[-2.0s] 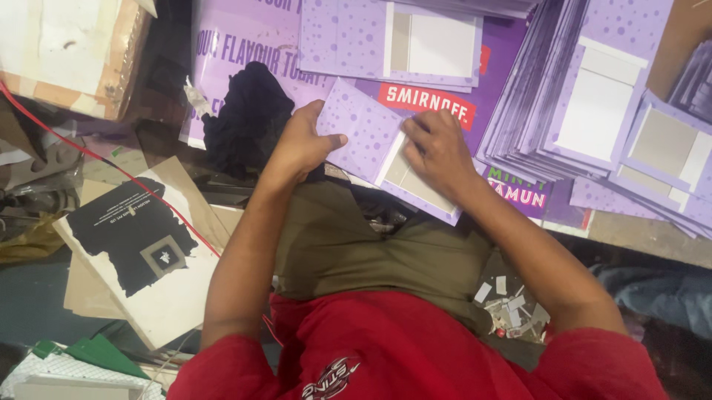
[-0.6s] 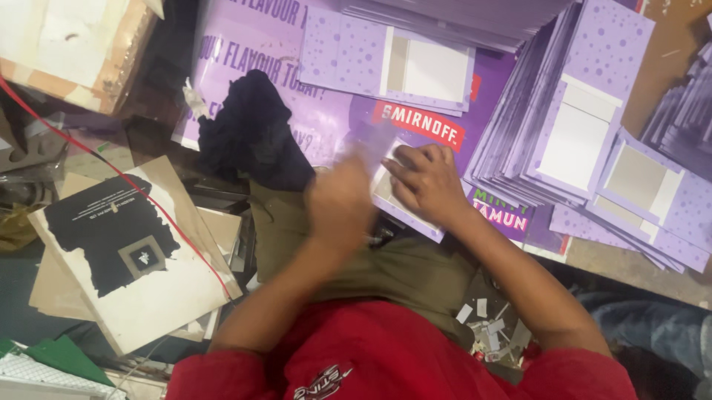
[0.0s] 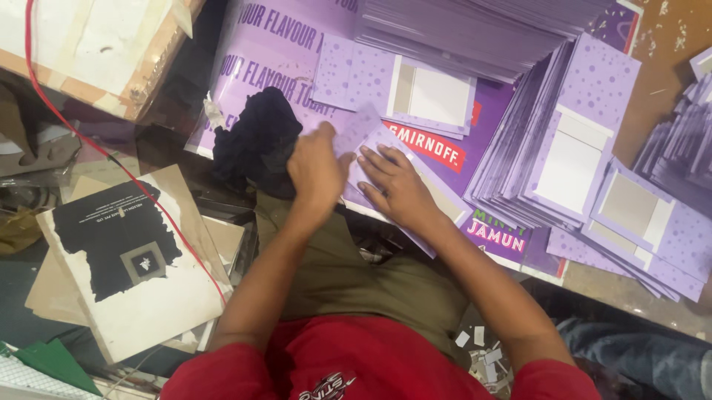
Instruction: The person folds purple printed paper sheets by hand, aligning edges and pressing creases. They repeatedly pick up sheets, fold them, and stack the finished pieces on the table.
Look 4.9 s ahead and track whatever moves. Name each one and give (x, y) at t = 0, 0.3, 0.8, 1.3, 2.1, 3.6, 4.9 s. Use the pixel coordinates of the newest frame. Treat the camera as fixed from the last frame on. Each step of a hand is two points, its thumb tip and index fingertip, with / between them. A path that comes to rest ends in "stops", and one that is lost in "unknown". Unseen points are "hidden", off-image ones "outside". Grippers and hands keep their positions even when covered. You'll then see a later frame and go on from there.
purple dotted folded card: (395, 183) (393, 182) (391, 184) (386, 194) (384, 195) (350, 195) (378, 191)
black cloth: (258, 142) (258, 142) (258, 142) (258, 142) (258, 142) (258, 142) (286, 128)
left hand: (350, 157)/(335, 145) (353, 154)/(347, 141) (342, 161)/(326, 152) (337, 180)/(314, 182) (333, 182)/(311, 183) (299, 177)/(299, 151) (316, 128)/(303, 95)
right hand: (363, 188)/(360, 158) (367, 190)/(362, 162) (354, 190)/(348, 173) (360, 190)/(350, 174) (361, 166)/(359, 154) (402, 246)/(383, 200) (404, 244)/(435, 195)

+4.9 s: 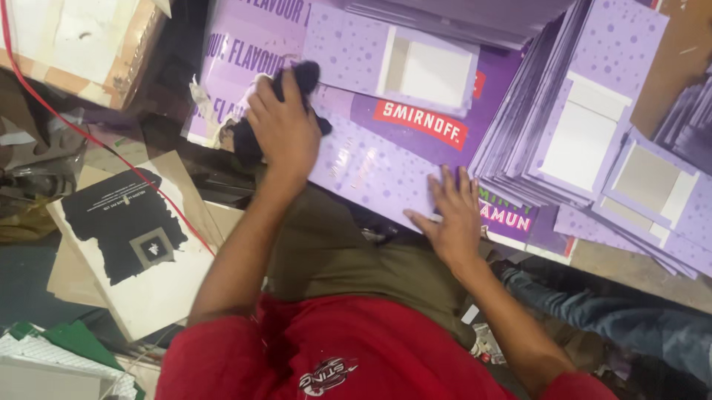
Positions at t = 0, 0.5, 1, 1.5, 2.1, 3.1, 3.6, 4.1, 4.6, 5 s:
purple dotted folded card: (373, 172) (346, 157) (351, 152) (335, 162) (370, 116) (421, 74) (410, 98) (429, 82) (409, 86) (409, 86)
black cloth: (278, 113) (363, 193) (360, 189) (232, 160) (208, 106) (250, 113) stops
small stack of purple cards: (389, 59) (389, 59) (389, 59) (389, 59) (389, 59) (407, 84) (401, 101) (414, 88) stops
left hand: (307, 111)/(291, 78) (410, 199)/(414, 169) (398, 186)/(405, 170) (239, 174)/(258, 165) (283, 61)/(263, 26) (323, 72)/(316, 42) (335, 89)/(327, 57) (352, 79)/(331, 57) (328, 47)/(308, 25) (314, 50)/(302, 39)
right hand: (401, 224)/(431, 174) (409, 216)/(417, 169) (399, 222)/(442, 147) (408, 217)/(419, 142) (449, 157)/(445, 157) (451, 116)/(500, 108) (439, 131)/(453, 126) (462, 108)/(496, 97) (535, 131)/(615, 110) (564, 129)/(608, 122)

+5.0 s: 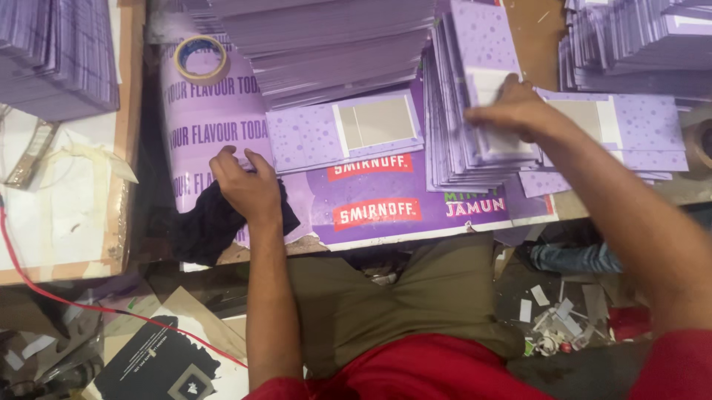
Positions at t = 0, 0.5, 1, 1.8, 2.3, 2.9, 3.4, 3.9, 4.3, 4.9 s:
black cloth: (228, 220) (217, 239) (294, 232) (138, 255) (175, 281) (303, 240) (241, 239) (302, 242) (289, 245) (296, 235)
purple dotted folded card: (493, 80) (407, 173) (344, 213) (336, 241) (313, 258) (330, 204) (322, 216) (260, 226) (248, 226) (277, 226)
left hand: (246, 153)/(233, 150) (263, 200)/(230, 185) (346, 216)/(345, 193) (105, 254)/(78, 249) (156, 284)/(123, 284) (350, 226)/(324, 196) (267, 210)/(247, 192) (352, 217)/(347, 198) (349, 226)/(338, 208) (322, 223)/(304, 201)
right hand: (473, 117)/(507, 94) (450, 262)/(455, 183) (395, 260)/(366, 223) (396, 241)/(359, 217) (359, 266)/(329, 264) (387, 236)/(381, 200) (383, 250)/(395, 186) (391, 257)/(384, 199) (346, 215)/(330, 197) (341, 277)/(341, 235)

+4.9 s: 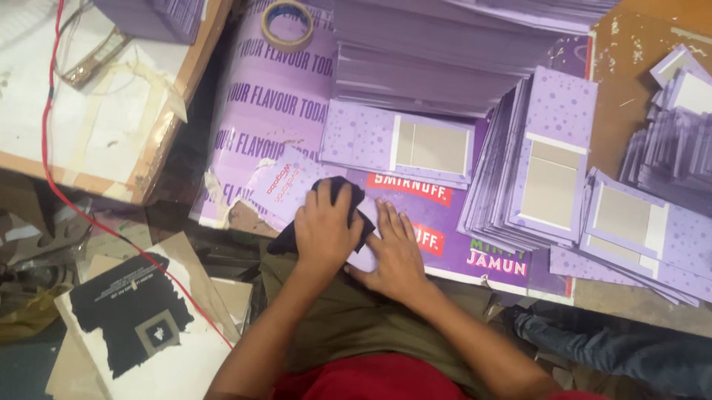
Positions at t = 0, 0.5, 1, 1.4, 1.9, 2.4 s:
black cloth: (323, 217) (244, 171) (243, 162) (238, 171) stops
purple dotted folded card: (306, 200) (331, 214) (369, 237) (361, 218) (362, 223) (379, 233)
left hand: (352, 214)/(343, 187) (258, 164)/(246, 149) (258, 147)/(246, 128) (325, 210)/(290, 171) (306, 201)/(302, 171) (334, 220)/(339, 193)
right hand: (349, 272)/(364, 232) (367, 274)/(359, 220) (439, 272)/(406, 236) (402, 271)/(399, 230) (409, 261)/(391, 228) (406, 226)/(397, 201)

